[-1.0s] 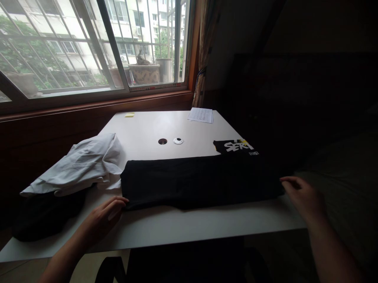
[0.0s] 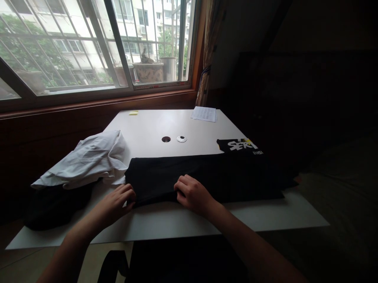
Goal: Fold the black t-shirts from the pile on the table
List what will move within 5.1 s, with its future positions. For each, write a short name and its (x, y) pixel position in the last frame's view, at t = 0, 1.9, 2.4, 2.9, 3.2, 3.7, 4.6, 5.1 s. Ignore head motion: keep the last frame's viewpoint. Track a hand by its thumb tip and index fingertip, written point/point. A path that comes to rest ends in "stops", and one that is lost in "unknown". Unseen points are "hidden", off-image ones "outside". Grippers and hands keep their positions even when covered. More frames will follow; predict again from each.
right hand: (180, 191)/(176, 193) (214, 206)/(210, 207) (253, 201)/(246, 201) (282, 191)/(274, 187) (284, 183)/(280, 185) (274, 185)/(274, 176) (280, 186)/(276, 171) (276, 186)/(270, 170)

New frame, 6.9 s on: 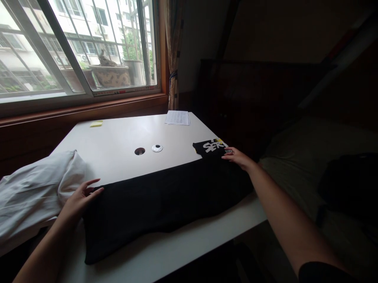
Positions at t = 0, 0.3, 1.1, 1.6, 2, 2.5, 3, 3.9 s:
left hand: (106, 189)/(101, 181) (106, 189)/(101, 181) (104, 188)/(97, 181) (120, 194)/(122, 184) (146, 233)/(159, 213) (107, 243)/(125, 231) (116, 235)/(117, 232) (132, 189)/(132, 174)

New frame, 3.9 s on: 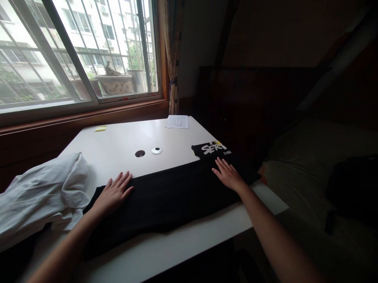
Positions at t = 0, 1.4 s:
left hand: (132, 189)/(132, 175) (107, 188)/(107, 183)
right hand: (214, 169)/(216, 160) (224, 166)/(226, 162)

